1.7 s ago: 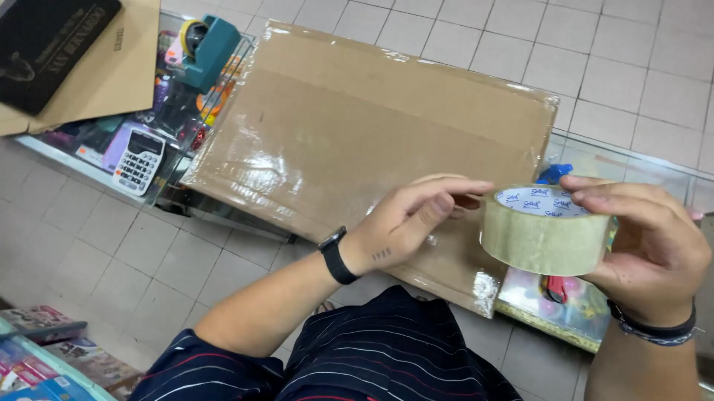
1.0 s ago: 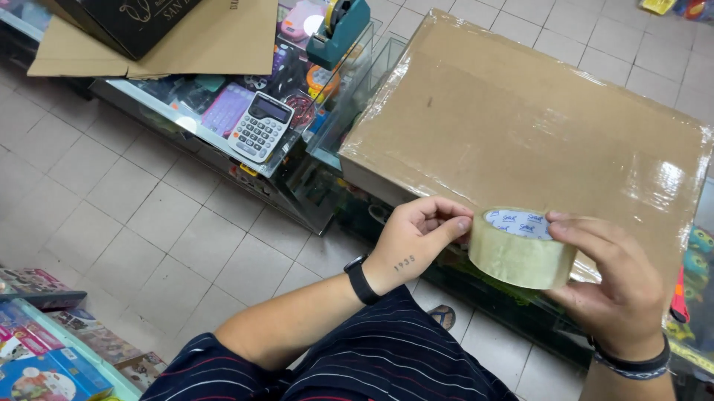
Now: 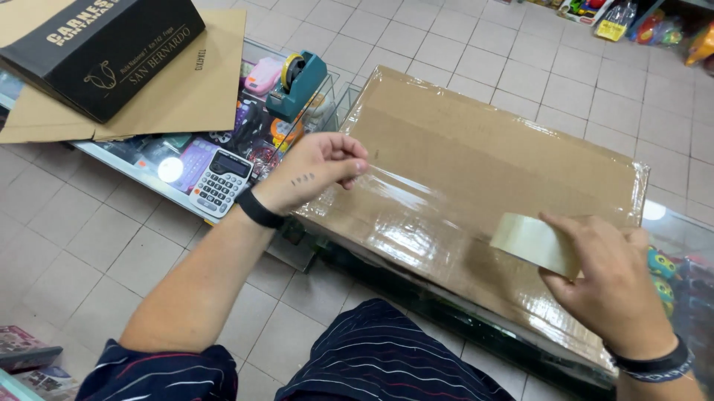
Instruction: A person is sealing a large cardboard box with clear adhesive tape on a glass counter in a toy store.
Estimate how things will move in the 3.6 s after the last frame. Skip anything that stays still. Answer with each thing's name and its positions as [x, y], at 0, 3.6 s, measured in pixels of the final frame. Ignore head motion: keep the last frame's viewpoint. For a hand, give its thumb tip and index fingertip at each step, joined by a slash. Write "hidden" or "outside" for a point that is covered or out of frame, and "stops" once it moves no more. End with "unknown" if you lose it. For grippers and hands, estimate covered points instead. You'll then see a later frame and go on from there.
roll of clear packing tape: [535, 244] [612, 213]
left hand: [365, 168]/[366, 162] [354, 82]/[356, 84]
right hand: [549, 272]/[548, 218] [631, 226]/[627, 228]

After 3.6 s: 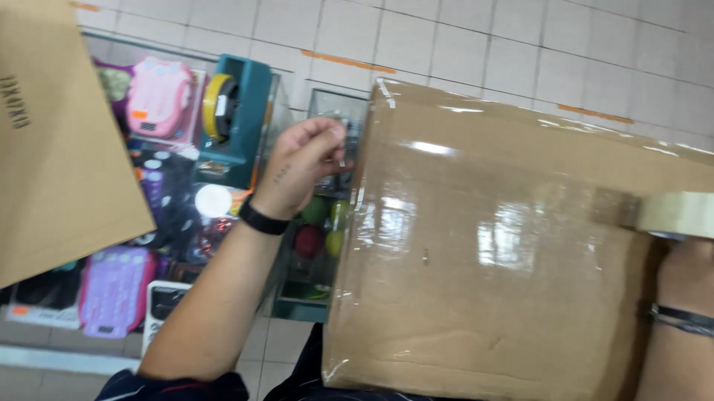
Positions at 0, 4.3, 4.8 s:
roll of clear packing tape: [677, 215] hidden [656, 183]
left hand: [340, 133]/[342, 132] [420, 210]/[363, 155] [410, 188]/[376, 149]

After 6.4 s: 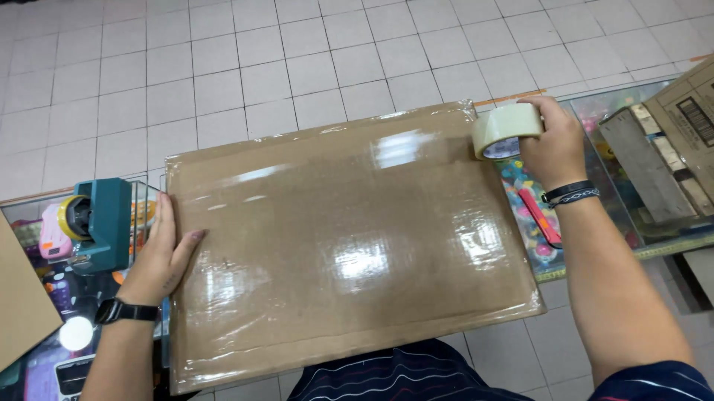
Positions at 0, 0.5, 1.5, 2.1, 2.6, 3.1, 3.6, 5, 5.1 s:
roll of clear packing tape: [507, 131] [520, 137] [514, 143] [509, 147] [500, 150] [506, 150] [508, 146] [504, 157] [504, 157]
left hand: [197, 229]/[161, 192] [197, 220]/[169, 196] [195, 222]/[174, 199] [187, 227]/[169, 203] [259, 208]/[194, 186] [465, 182]/[388, 139] [552, 194]/[511, 129] [172, 188]/[167, 237] [175, 186]/[162, 235]
right hand: [538, 135]/[520, 105] [544, 134]/[526, 108] [529, 141]/[516, 113] [523, 145]/[509, 119] [499, 142]/[499, 125] [518, 148]/[506, 123] [513, 144]/[503, 123] [516, 179]/[550, 142] [521, 203]/[547, 174]

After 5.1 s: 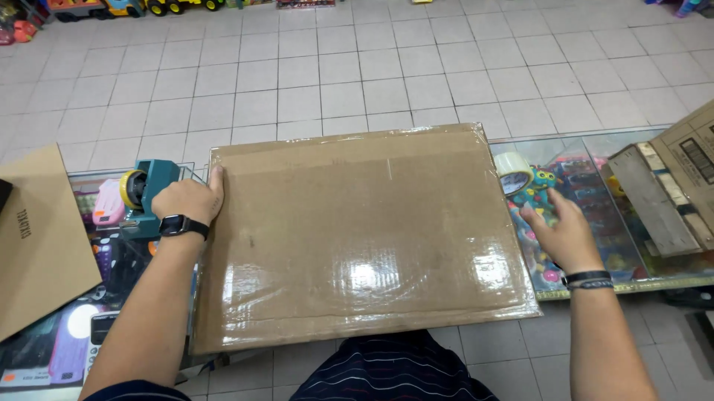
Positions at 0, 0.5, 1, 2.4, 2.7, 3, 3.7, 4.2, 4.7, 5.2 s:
roll of clear packing tape: [512, 174] [512, 174] [512, 174] [522, 166] [519, 166] [518, 160] [546, 135] [546, 134] [556, 125] [611, 184]
red box cutter: [543, 236] [543, 233] [585, 233] [523, 202] [516, 231] [510, 224] [526, 253] stops
left hand: [218, 165]/[198, 208] [309, 196]/[262, 168] [530, 222]/[477, 161] [537, 165]/[529, 159] [533, 163]/[524, 153] [532, 166]/[526, 151] [558, 130]/[542, 116] [558, 129]/[539, 117] [561, 118]/[543, 107] [631, 186]/[626, 159]
right hand: [523, 209]/[551, 188] [539, 240]/[548, 225] [514, 264]/[517, 222] [524, 221]/[523, 197] [522, 247]/[523, 238] [519, 234]/[523, 224] [491, 182]/[499, 150] [504, 176]/[499, 159] [518, 178]/[506, 171] [610, 204]/[614, 161]

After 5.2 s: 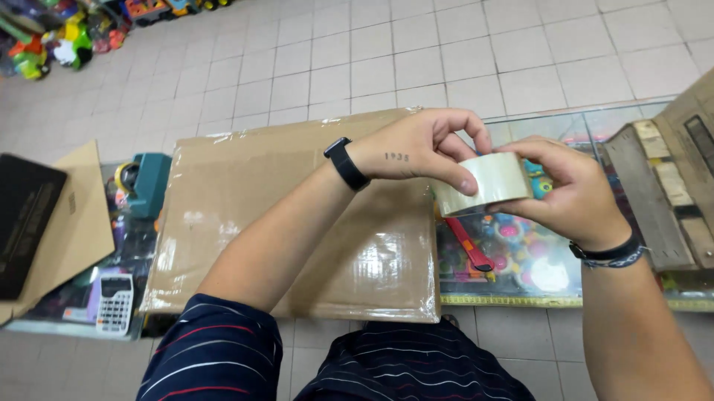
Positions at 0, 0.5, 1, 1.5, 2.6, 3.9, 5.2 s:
roll of clear packing tape: [482, 184] [406, 226] [271, 299] [190, 359] [271, 267] [269, 226] [325, 227]
left hand: [474, 190]/[486, 156] [319, 218]/[367, 211] [229, 307]/[243, 289] [165, 347]/[172, 345] [161, 293]/[167, 294] [131, 265]/[137, 264] [51, 231]/[52, 234]
right hand: [492, 206]/[500, 155] [417, 234]/[415, 202] [290, 310]/[270, 283] [210, 381]/[186, 347] [272, 286]/[275, 243] [277, 231]/[274, 221] [341, 207]/[330, 199]

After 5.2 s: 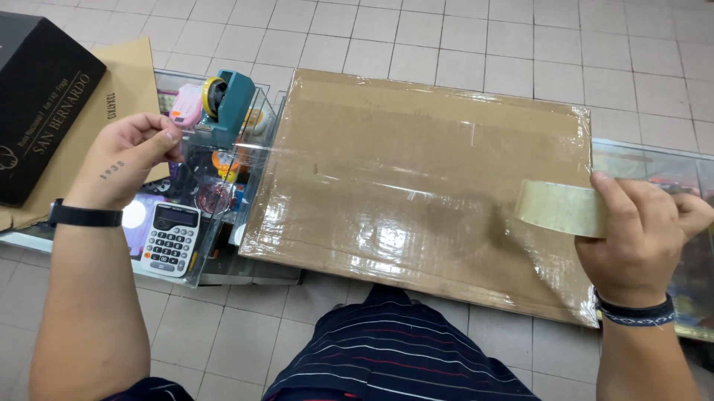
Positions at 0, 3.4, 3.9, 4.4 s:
roll of clear packing tape: [561, 208] hidden [538, 250] [547, 256]
left hand: [177, 133]/[179, 137] outside unknown

